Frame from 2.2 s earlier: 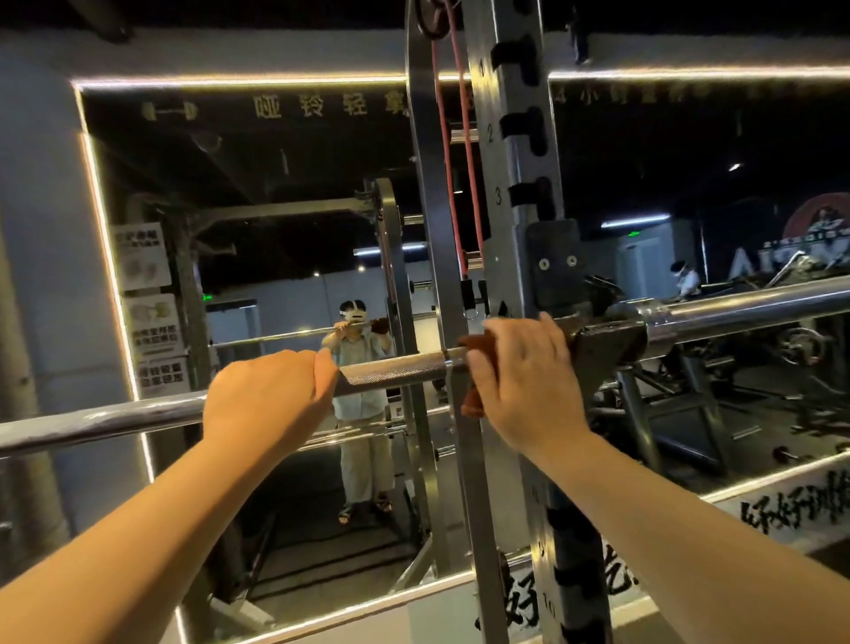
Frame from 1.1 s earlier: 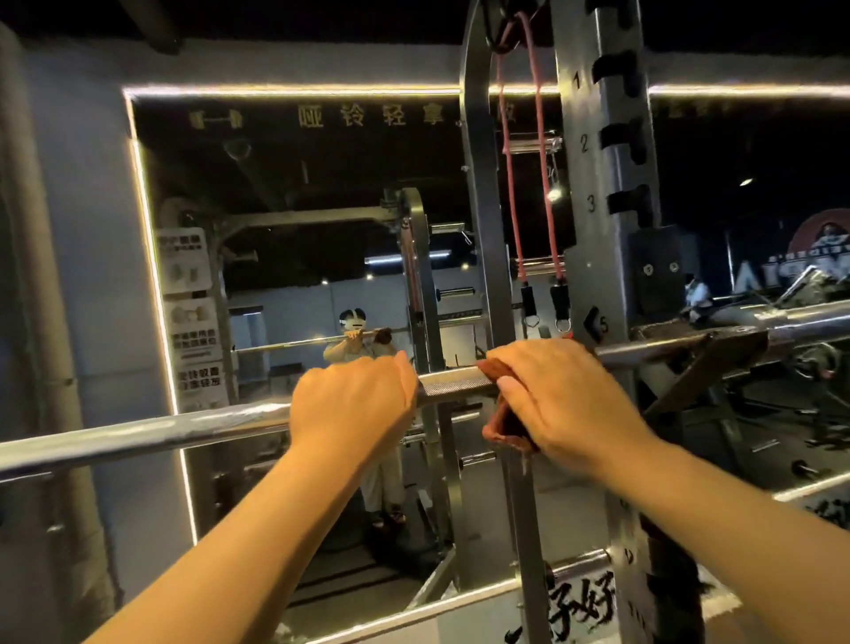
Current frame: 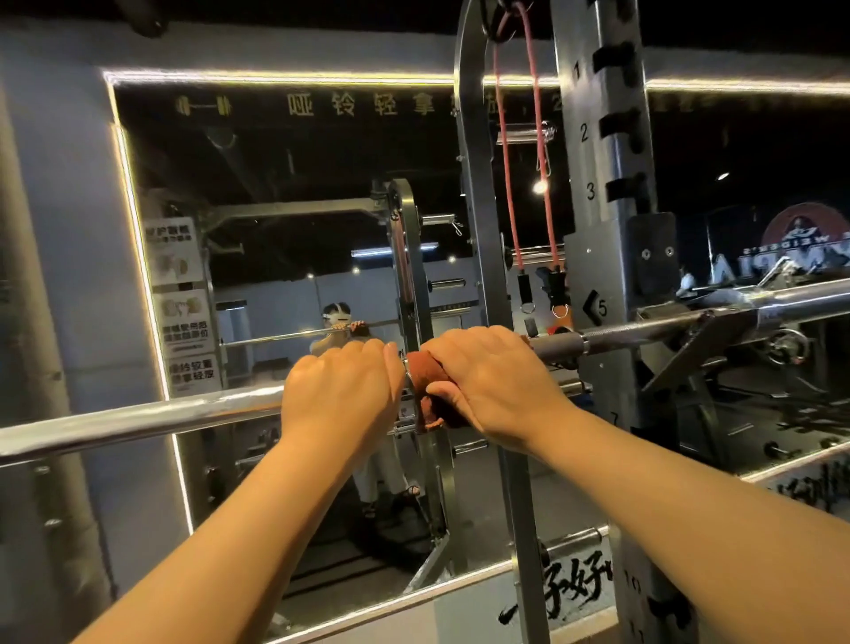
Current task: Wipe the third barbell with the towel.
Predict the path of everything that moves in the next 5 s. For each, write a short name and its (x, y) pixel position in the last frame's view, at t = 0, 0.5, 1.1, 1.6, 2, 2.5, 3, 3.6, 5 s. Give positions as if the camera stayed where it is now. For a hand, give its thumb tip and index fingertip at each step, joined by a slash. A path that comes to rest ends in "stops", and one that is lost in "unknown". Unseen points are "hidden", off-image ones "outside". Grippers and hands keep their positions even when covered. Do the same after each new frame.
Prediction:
reddish-brown towel: (433, 382) (436, 365) (440, 378) (492, 353) (500, 361) (511, 367) (499, 382) (568, 351) (606, 348)
left hand: (383, 357)/(376, 375) (388, 363)/(373, 377) (389, 354)/(376, 380) (391, 352)/(376, 376) (388, 355)/(373, 376) (388, 354)/(374, 375) (394, 357)/(380, 377) (521, 340)/(503, 341) (542, 324)/(524, 344)
right hand: (427, 380)/(429, 351) (434, 387)/(432, 356) (415, 339)/(416, 337) (445, 344)/(447, 357) (486, 328)/(485, 338) (500, 331)/(499, 342) (484, 359)/(469, 352) (558, 340)/(544, 337) (584, 326)/(581, 336)

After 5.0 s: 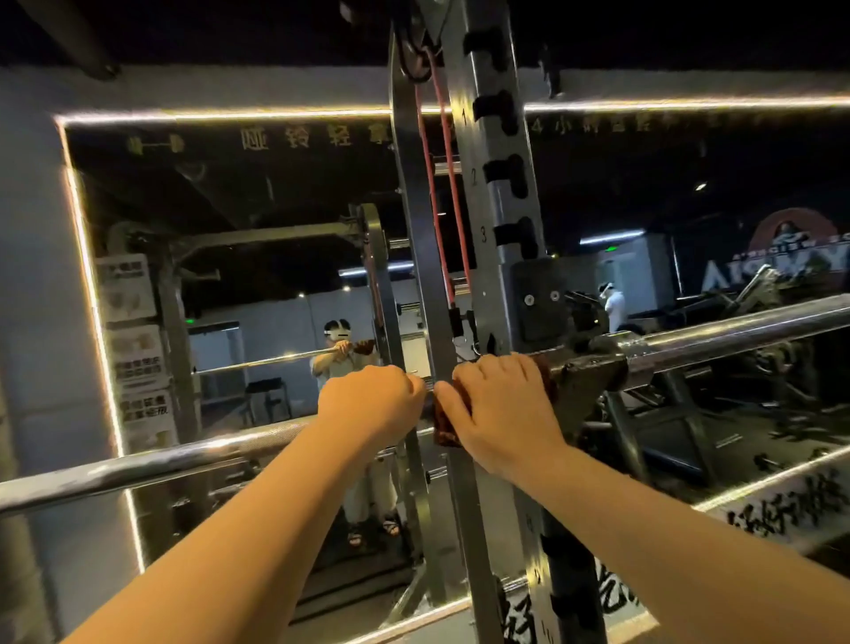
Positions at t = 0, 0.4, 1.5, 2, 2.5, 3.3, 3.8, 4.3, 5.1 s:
reddish-brown towel: (471, 405) (491, 392) (511, 402) (694, 277) (647, 341) (648, 336) (665, 348) (677, 343) (705, 335)
left hand: (411, 380)/(393, 401) (435, 395)/(431, 387) (451, 395)/(443, 383) (597, 335)/(581, 307) (614, 351)/(605, 328) (624, 361)/(617, 338) (632, 350)/(622, 339) (651, 337)/(623, 339) (630, 352)/(618, 339)
right hand: (442, 385)/(455, 390) (451, 410)/(465, 381) (508, 457)/(493, 408) (642, 311)/(638, 269) (650, 352)/(640, 328) (635, 320)/(603, 324) (669, 337)/(629, 331) (664, 344)/(636, 327) (704, 325)/(681, 322)

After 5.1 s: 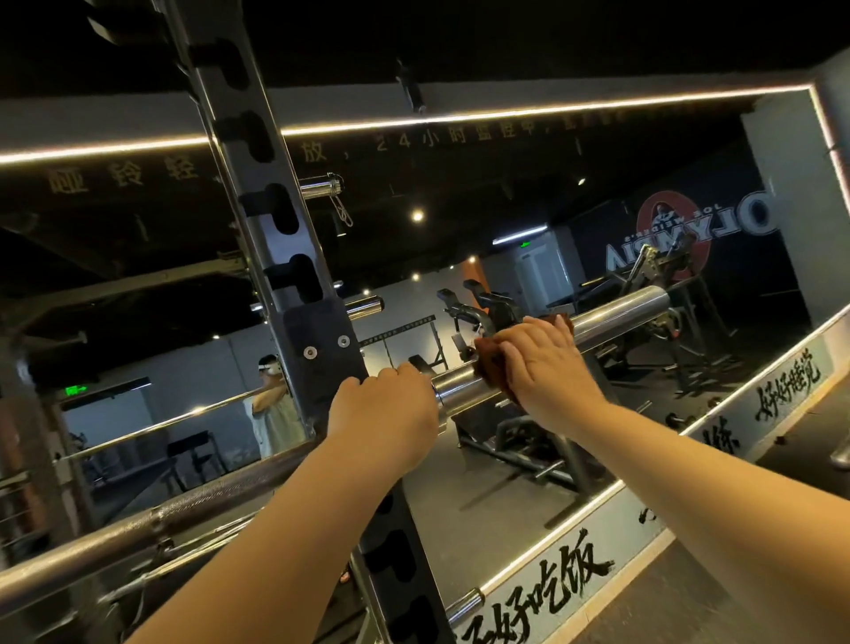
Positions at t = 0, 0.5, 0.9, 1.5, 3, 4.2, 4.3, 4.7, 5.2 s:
reddish-brown towel: (511, 356) (508, 358) (519, 353) (517, 350) (514, 352) (522, 349) (523, 347) (532, 343) (539, 345)
left hand: (425, 395)/(417, 379) (436, 386)/(429, 369) stops
right hand: (502, 348)/(494, 343) (499, 351)/(487, 343) (502, 351)/(489, 345) (488, 349)/(479, 351) (488, 357)/(477, 354) (504, 360)/(502, 348) (501, 349)/(498, 348) (514, 337)/(508, 346) (523, 352)/(516, 337)

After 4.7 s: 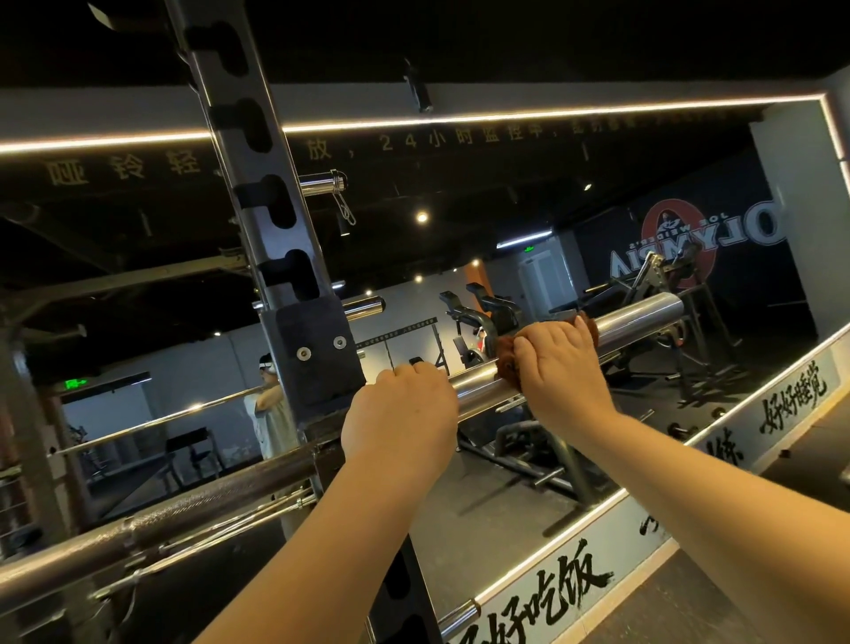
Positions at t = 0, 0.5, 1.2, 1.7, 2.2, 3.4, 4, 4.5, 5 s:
reddish-brown towel: (538, 349) (544, 352) (517, 364) (560, 343) (574, 335) (596, 326) (584, 332) (588, 345) (637, 318)
left hand: (430, 400)/(424, 373) (429, 402)/(428, 370) (446, 390)/(434, 374) (444, 392)/(445, 367) (456, 387)/(454, 375) (468, 380)/(477, 348) (472, 379)/(480, 344) (484, 368)/(503, 327) (487, 367)/(497, 334)
right hand: (519, 343)/(512, 352) (528, 359)/(521, 342) (486, 370)/(475, 354) (520, 348)/(512, 341) (540, 344)/(532, 337) (575, 319)/(575, 334) (540, 353)/(537, 337) (565, 313)/(575, 336) (623, 303)/(637, 312)

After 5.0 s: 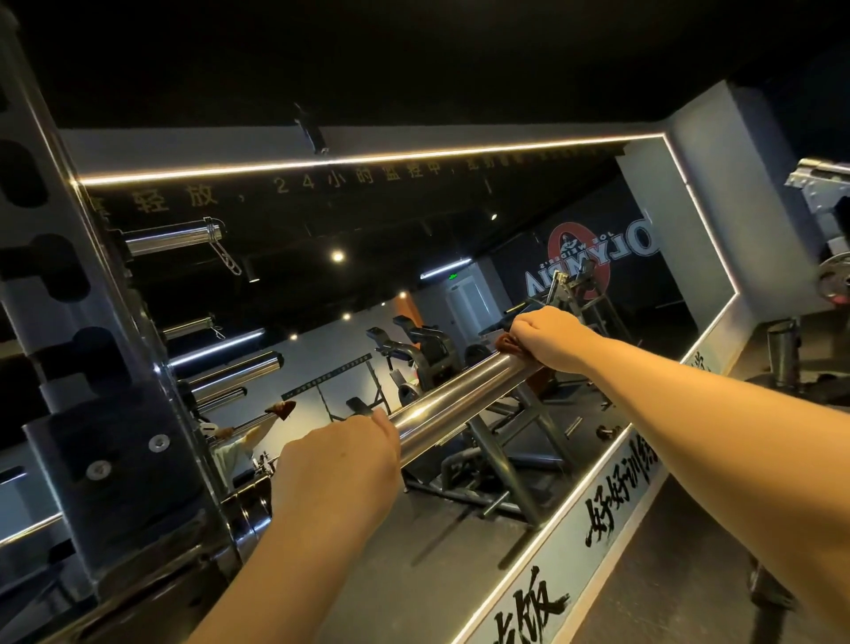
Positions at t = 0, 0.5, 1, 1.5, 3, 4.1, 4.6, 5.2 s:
reddish-brown towel: (529, 352) (544, 339) (534, 353) (549, 348) (415, 416) (389, 422) (381, 441) (387, 432)
left hand: (364, 440)/(376, 395) (383, 430)/(376, 426) (375, 424)/(376, 405) (362, 439)/(367, 395) (321, 476)/(310, 473) (307, 484)/(301, 465) (298, 448)/(288, 426) (289, 480)/(298, 445)
right hand: (513, 337)/(528, 346) (514, 349)/(541, 328) (500, 354)/(545, 344) (518, 340)/(567, 346) (349, 446)/(342, 429) (336, 447)/(344, 434) (301, 473)/(295, 452) (373, 429)/(371, 413)

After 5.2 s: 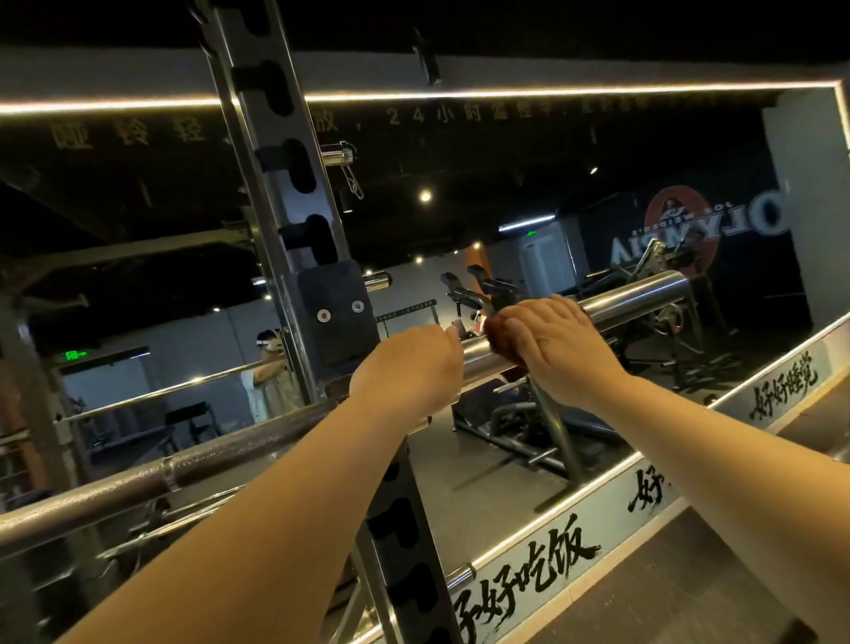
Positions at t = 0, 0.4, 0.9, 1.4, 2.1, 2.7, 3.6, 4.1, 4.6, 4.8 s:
reddish-brown towel: (518, 333) (516, 334) (563, 308) (649, 280) (625, 318) (559, 342) (484, 341) (433, 354) (373, 368) (365, 352)
left hand: (450, 349)/(451, 329) (458, 367)/(447, 351) (502, 348)/(504, 324) (482, 347)/(496, 320) (490, 347)/(497, 322) (493, 353)/(484, 340) (409, 374)/(410, 362) (312, 412)/(325, 390) (266, 415)/(270, 436) (239, 426)/(240, 447)
right hand: (512, 326)/(502, 319) (491, 348)/(475, 323) (539, 320)/(511, 313) (648, 274)/(640, 289) (626, 293)/(622, 313) (550, 324)/(553, 336) (444, 384)/(430, 348) (407, 368)/(392, 369) (305, 396)/(318, 409) (304, 353)/(324, 364)

